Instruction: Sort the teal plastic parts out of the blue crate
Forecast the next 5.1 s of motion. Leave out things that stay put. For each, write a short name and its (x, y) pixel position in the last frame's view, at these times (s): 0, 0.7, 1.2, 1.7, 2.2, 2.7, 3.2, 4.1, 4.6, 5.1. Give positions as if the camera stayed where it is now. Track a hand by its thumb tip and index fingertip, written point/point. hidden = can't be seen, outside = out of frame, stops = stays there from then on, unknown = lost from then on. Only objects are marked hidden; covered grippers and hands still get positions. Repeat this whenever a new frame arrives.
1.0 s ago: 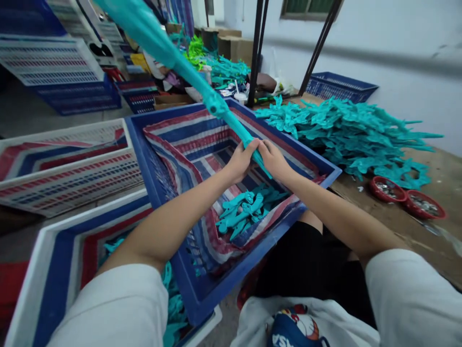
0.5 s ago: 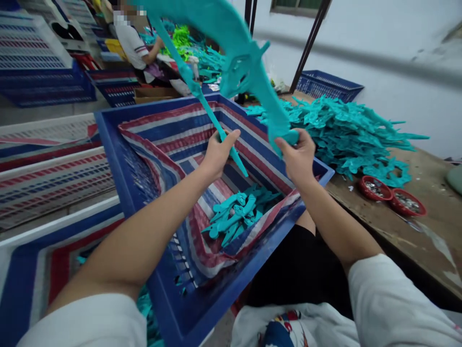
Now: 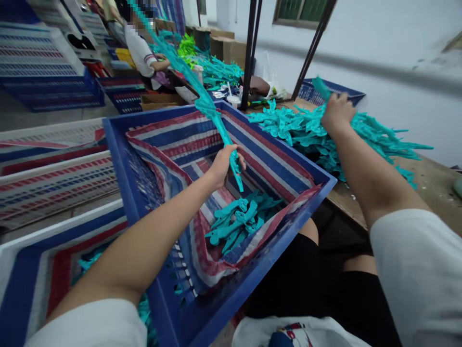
long curved teal plastic part: (202, 96) (165, 93) hidden hidden hidden hidden hidden hidden hidden hidden
teal molded plastic part: hidden hidden hidden hidden (232, 117) (204, 94) hidden hidden hidden hidden
teal molded plastic part: hidden hidden hidden hidden (231, 126) (200, 101) (203, 123) hidden hidden hidden
left hand: (241, 143)/(243, 150) (196, 120)/(207, 124) (228, 145)/(240, 155) (231, 172)/(224, 171) (245, 149)/(240, 147) (231, 146)/(229, 133) (233, 148)/(222, 135) (253, 158)/(258, 158) (237, 153)/(248, 167) (257, 169)/(248, 158)
right hand: (321, 92)/(327, 98) (210, 148)/(207, 133) unknown

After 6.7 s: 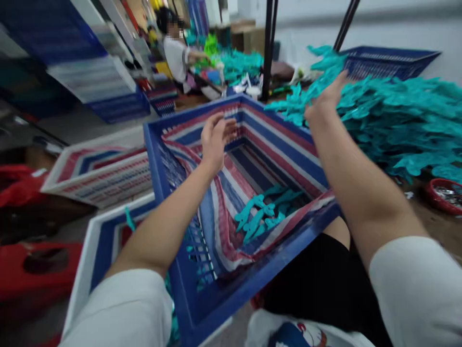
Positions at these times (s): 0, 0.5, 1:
left hand: (223, 108)/(221, 112) (251, 135)/(254, 141) unknown

